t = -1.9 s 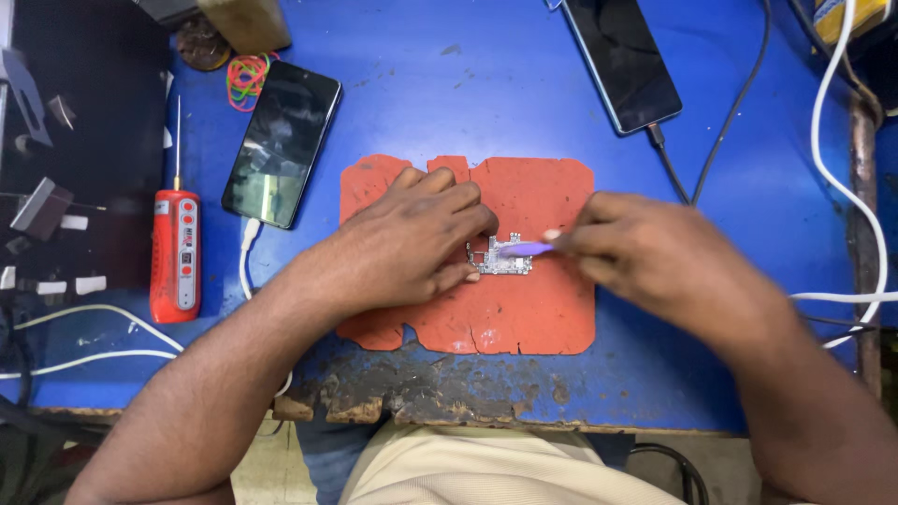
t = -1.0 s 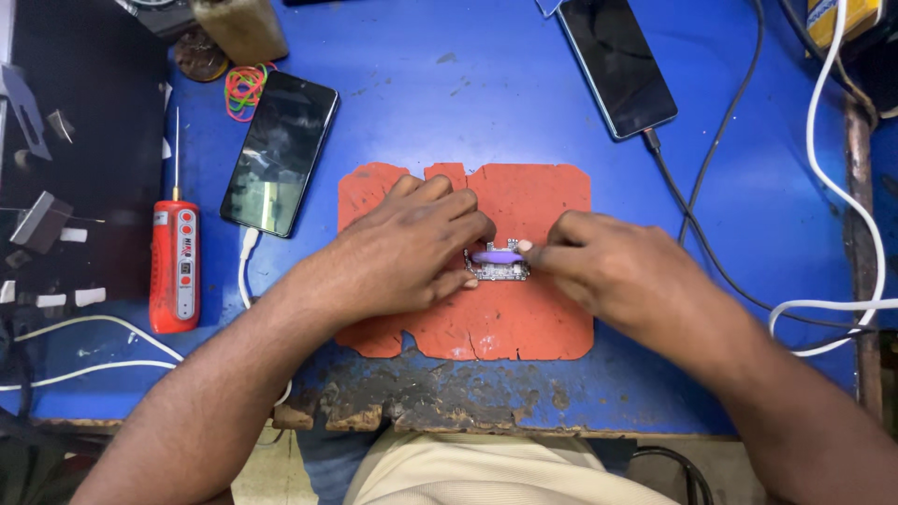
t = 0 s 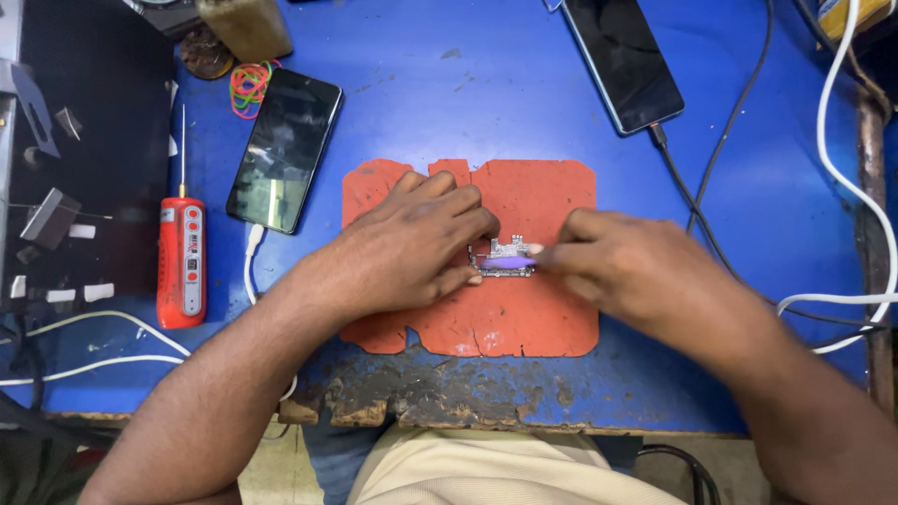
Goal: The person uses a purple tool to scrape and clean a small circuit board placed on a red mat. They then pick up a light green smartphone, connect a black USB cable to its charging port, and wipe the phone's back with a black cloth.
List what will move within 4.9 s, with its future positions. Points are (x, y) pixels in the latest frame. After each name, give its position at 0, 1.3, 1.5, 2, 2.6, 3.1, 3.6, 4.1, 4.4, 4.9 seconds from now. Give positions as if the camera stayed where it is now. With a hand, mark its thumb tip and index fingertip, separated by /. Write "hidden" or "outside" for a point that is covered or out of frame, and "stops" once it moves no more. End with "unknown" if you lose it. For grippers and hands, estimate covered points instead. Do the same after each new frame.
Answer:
purple cleaning brush: (512, 262) (522, 251) (509, 247) (531, 254) (516, 265) (508, 270) (531, 262) (504, 254) (510, 251) (531, 248)
left hand: (468, 282)/(485, 235) (474, 281)/(487, 235) (474, 282)/(486, 235) (469, 283)/(485, 234) (469, 283)/(486, 234) (449, 265)/(484, 237) (450, 265)/(484, 237) (466, 276)/(483, 236) stops

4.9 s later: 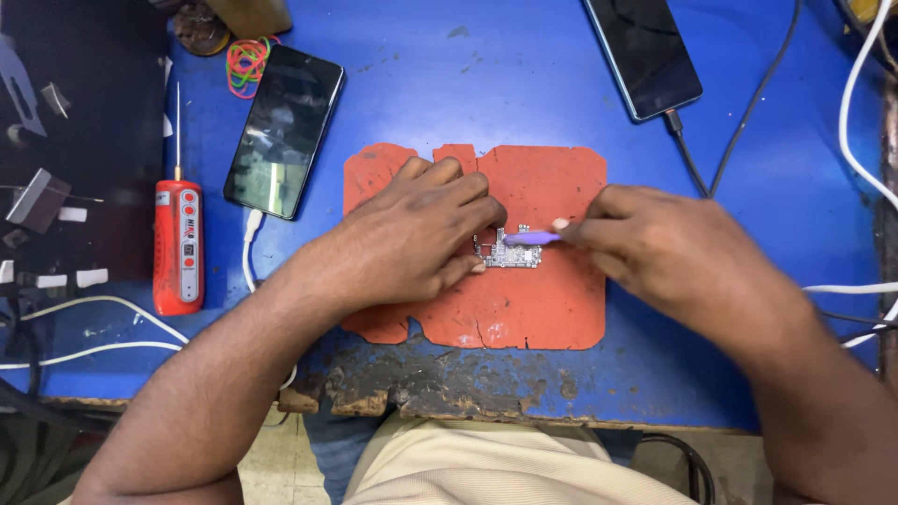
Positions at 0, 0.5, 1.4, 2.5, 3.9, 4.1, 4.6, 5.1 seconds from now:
purple cleaning brush: (536, 238) (510, 241) (549, 234) (518, 240) (512, 240) (541, 235) (513, 241) (542, 242)
right hand: (585, 262)/(564, 242) (568, 267)/(552, 246) (583, 261)/(570, 237) (571, 268)/(559, 247) (571, 261)/(555, 240) (582, 258)/(566, 237) (574, 265)/(556, 242) (584, 263)/(566, 240)

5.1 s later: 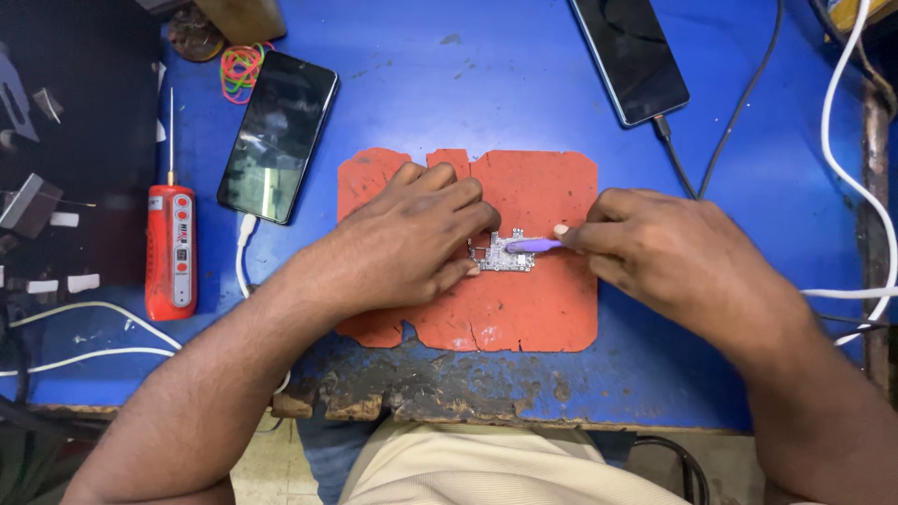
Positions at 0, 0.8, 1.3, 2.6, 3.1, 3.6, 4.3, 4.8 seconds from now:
purple cleaning brush: (536, 245) (508, 248) (535, 243) (530, 243) (524, 249) (508, 246) (507, 244) (541, 237)

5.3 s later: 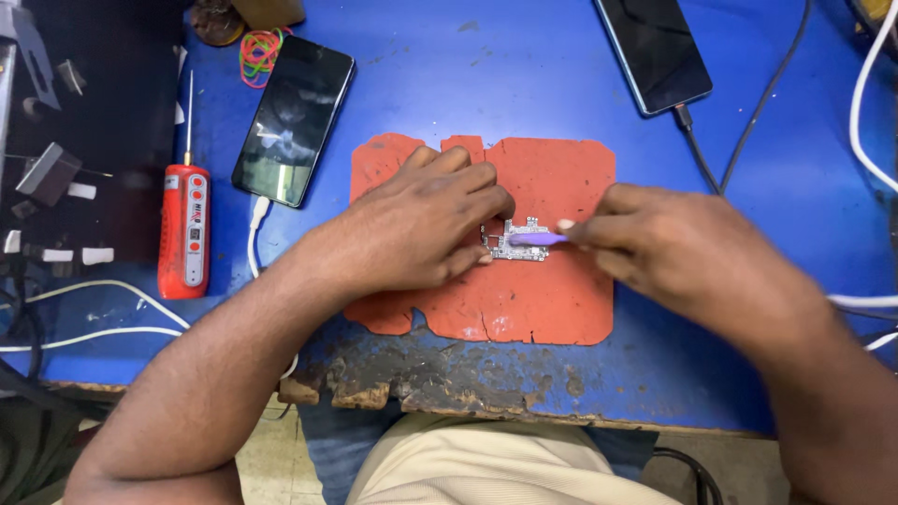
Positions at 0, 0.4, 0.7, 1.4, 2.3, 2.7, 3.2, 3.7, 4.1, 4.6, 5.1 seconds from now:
purple cleaning brush: (542, 238) (550, 239) (548, 244) (520, 240) (518, 253) (533, 238) (515, 239) (548, 233) (515, 234) (549, 234) (512, 238)
left hand: (479, 254)/(499, 216) (471, 255)/(495, 216) (474, 259)/(494, 218) (475, 265)/(492, 220) (462, 255)/(495, 218) stops
right hand: (593, 261)/(575, 241) (588, 262)/(564, 236) (595, 264)/(563, 237) (578, 262)/(556, 238) (585, 277)/(568, 255) (587, 265)/(553, 237) (579, 261)/(569, 244) (584, 254)/(566, 231) (576, 259)/(551, 233) (592, 256)/(568, 232) (571, 258)/(560, 243)

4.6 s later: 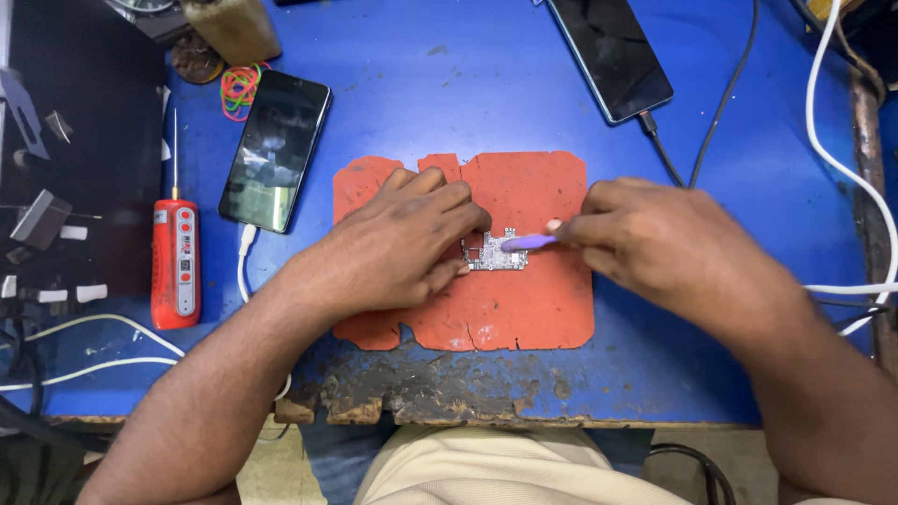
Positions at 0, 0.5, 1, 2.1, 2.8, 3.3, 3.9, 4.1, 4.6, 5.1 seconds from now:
purple cleaning brush: (532, 241) (496, 248) (524, 242) (502, 247) (521, 246) (503, 247) (519, 241) (528, 242) (499, 242) (532, 238)
right hand: (574, 261)/(550, 239) (554, 264)/(543, 249) (571, 266)/(546, 238) (558, 265)/(547, 247) (568, 266)/(546, 245) (555, 263)/(547, 245) (568, 262)/(549, 240) (568, 260)/(548, 241) (555, 261)/(536, 239) (573, 258)/(556, 236)

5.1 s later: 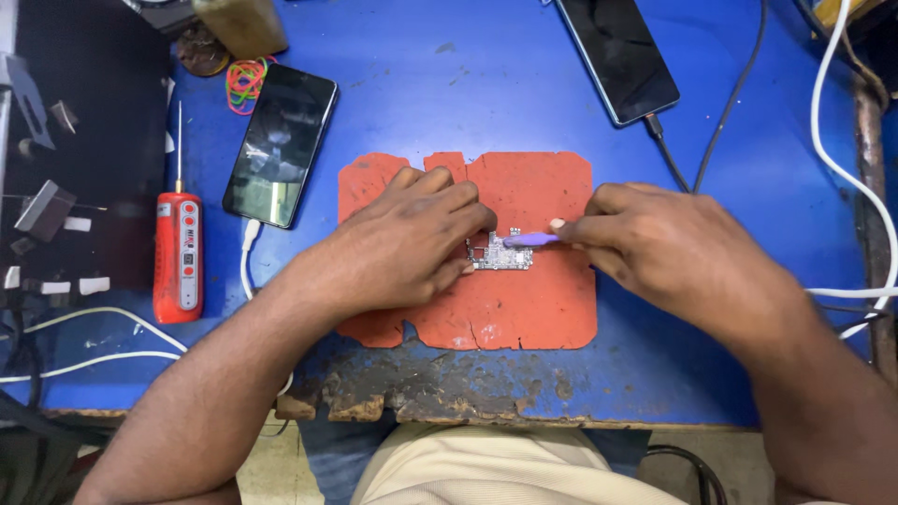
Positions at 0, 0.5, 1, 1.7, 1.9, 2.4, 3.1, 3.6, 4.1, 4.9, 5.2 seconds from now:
purple cleaning brush: (535, 238) (503, 239) (527, 236) (506, 242) (529, 237) (504, 244) (531, 246) (497, 255) (512, 261) (523, 240) (523, 241)
right hand: (576, 259)/(559, 236) (570, 263)/(535, 240) (575, 261)/(548, 245) (579, 259)/(542, 236) (573, 259)/(544, 236) (576, 266)/(532, 239) (580, 268)/(546, 241) (570, 276)/(536, 252) (576, 284)/(536, 262) (568, 262)/(540, 239) (574, 259)/(535, 236)

